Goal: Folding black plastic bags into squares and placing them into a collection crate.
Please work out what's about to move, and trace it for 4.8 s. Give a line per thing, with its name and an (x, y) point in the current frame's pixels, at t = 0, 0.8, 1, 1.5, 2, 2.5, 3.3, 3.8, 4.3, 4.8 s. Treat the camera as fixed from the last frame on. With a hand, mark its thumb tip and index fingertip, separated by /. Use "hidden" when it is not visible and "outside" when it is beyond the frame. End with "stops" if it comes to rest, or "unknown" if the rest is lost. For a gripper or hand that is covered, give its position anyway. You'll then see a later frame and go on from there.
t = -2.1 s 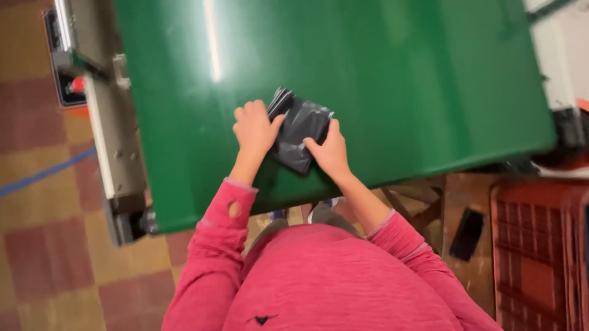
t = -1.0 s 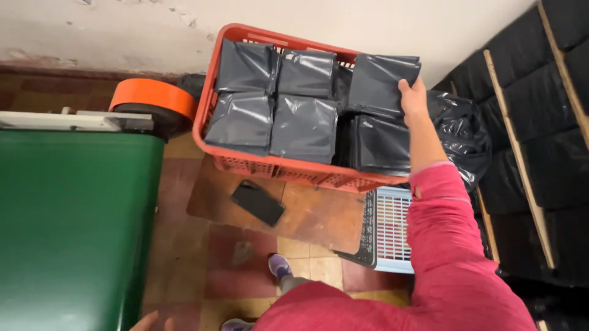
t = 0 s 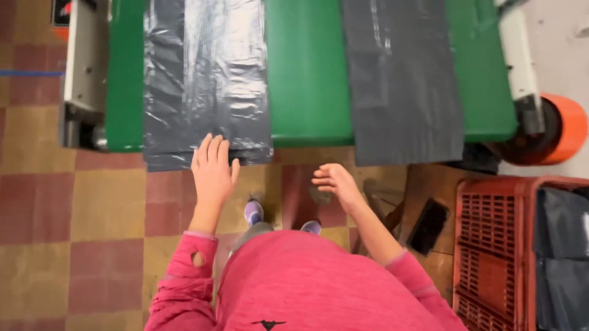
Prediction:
black plastic bag: (207, 81) (195, 95) (195, 91) (179, 62) (228, 34) (233, 35) (213, 46) (241, 57) (261, 61) (258, 63)
black plastic bag: (403, 81) (403, 81) (403, 81) (403, 81) (403, 81) (403, 81) (403, 81) (403, 81) (403, 81) (387, 69)
left hand: (241, 159)/(228, 140) (216, 161)/(216, 157) (218, 167)/(218, 160) (152, 171)/(155, 154) (172, 2)/(168, 2) (174, 4)/(168, 3) (154, 61)/(159, 58) (222, 89)/(223, 98) (242, 49)/(227, 55) (352, 140)/(377, 127)
right hand: (334, 166)/(323, 166) (282, 148)/(273, 149) (273, 149)/(277, 147) (299, 149)/(297, 149) outside/(269, 2) (258, 4)/outside (265, 82)/(260, 69) (234, 113)/(224, 99) (291, 100)/(281, 102) (387, 169)/(381, 163)

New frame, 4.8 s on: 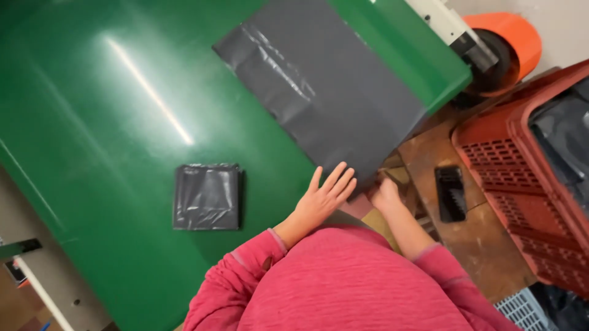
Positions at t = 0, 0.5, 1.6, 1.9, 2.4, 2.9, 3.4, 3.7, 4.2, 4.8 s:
black plastic bag: (208, 197) (208, 197) (208, 197) (208, 197) (208, 197) (208, 197) (208, 197) (208, 197) (221, 211) (381, 213)
black plastic bag: (318, 92) (308, 95) (306, 102) (311, 115) (320, 113) (346, 118) (367, 110) (246, 156) (239, 183) (360, 190)
left hand: (336, 199)/(349, 178) (313, 132)/(314, 123) (304, 103)/(291, 90) (242, 131)/(265, 117) (304, 163)/(303, 157) (313, 91)/(315, 114) (332, 118)/(321, 116) (210, 182)/(196, 184) (203, 198)/(186, 200) (345, 228)/(340, 217)
right hand: (378, 170)/(370, 167) (415, 90)/(422, 64) (301, 44)/(297, 35) (344, 101)/(339, 94) (340, 143)/(326, 130) (366, 139)/(361, 132) (358, 128)/(359, 117) (255, 183)/(254, 164) (237, 209)/(244, 172) (410, 210)/(420, 193)

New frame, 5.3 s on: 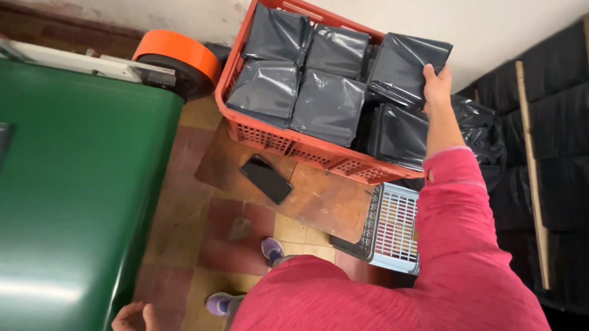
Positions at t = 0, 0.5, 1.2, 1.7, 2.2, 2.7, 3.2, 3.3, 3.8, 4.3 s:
left hand: (150, 299)/(136, 304) (151, 324)/(142, 325) outside outside outside outside outside outside outside outside
right hand: (426, 64)/(433, 54) (297, 101)/(296, 100) outside outside outside outside outside outside outside outside

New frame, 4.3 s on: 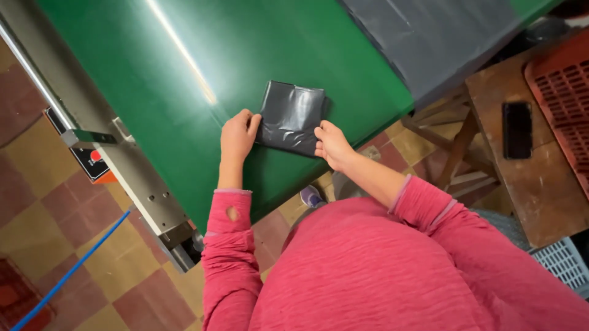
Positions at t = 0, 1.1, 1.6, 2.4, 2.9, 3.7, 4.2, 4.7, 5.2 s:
black plastic bag: (291, 118) (291, 115) (291, 115) (291, 115) (291, 115) (291, 115) (291, 115) (304, 144) (330, 129)
black plastic bag: (428, 37) (421, 0) (382, 12) (393, 19) (405, 17) (417, 40) (449, 18) (301, 110) (324, 122)
left hand: (259, 114)/(254, 122) (464, 65)/(463, 53) outside (307, 29)/(335, 25) (385, 63)/(385, 39) (393, 14)/(383, 42) (430, 37)/(417, 34) (284, 108)/(264, 108) (316, 109)/(306, 103)
right hand: (315, 129)/(317, 130) (517, 47)/(518, 40) outside outside (417, 58)/(407, 28) (442, 52)/(434, 56) (454, 41)/(454, 27) (311, 123)/(317, 105) (334, 119)/(348, 68)

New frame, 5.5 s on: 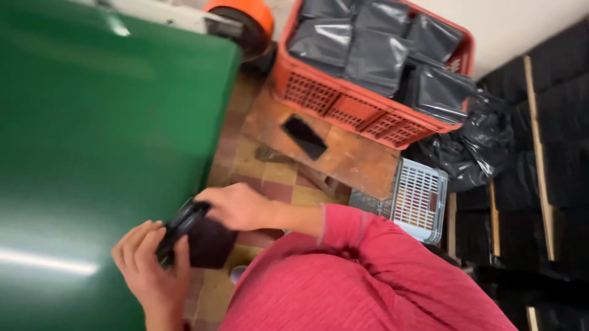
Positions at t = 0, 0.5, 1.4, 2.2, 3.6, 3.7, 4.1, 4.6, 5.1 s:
black plastic bag: (198, 239) (454, 40) hidden hidden hidden hidden hidden hidden hidden
black plastic bag: (195, 234) (456, 37) hidden hidden hidden hidden hidden hidden hidden
black plastic bag: hidden hidden outside outside outside outside outside outside (66, 319)
left hand: (180, 234)/(161, 230) (240, 194)/(230, 190) (214, 291)/(213, 290) outside outside outside outside outside outside
right hand: (207, 215)/(198, 198) (478, 37)/(481, 27) (279, 148)/(274, 152) (159, 277)/(168, 268) outside outside outside outside (105, 309)/(94, 310)

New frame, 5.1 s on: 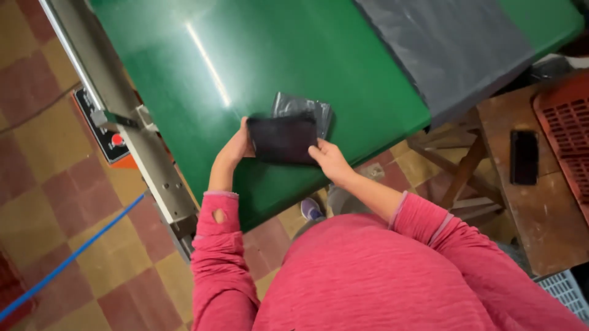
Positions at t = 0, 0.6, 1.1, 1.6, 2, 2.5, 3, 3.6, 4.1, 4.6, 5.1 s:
black plastic bag: (287, 133) (297, 123) (300, 121) (300, 121) (300, 121) (300, 121) (300, 121) (300, 121) (300, 121) (307, 151) (324, 137)
black plastic bag: (446, 51) (446, 51) (460, 7) outside (415, 12) (432, 2) (452, 2) (462, 27) (471, 25) (302, 119) (328, 127)
left hand: (255, 121)/(270, 136) (329, 123)/(315, 99) (461, 112)/(474, 99) outside outside (337, 28)/(366, 27) (400, 76)/(397, 62) (430, 25)/(414, 37) (445, 52)/(429, 49) (290, 115)/(268, 117) (314, 115)/(301, 107)
right hand: (308, 150)/(301, 144) (396, 155)/(390, 153) (478, 124)/(475, 117) outside outside outside (445, 62)/(439, 41) (462, 63)/(459, 62) (456, 61)/(457, 47) (317, 129)/(321, 112) (334, 123)/(341, 74)

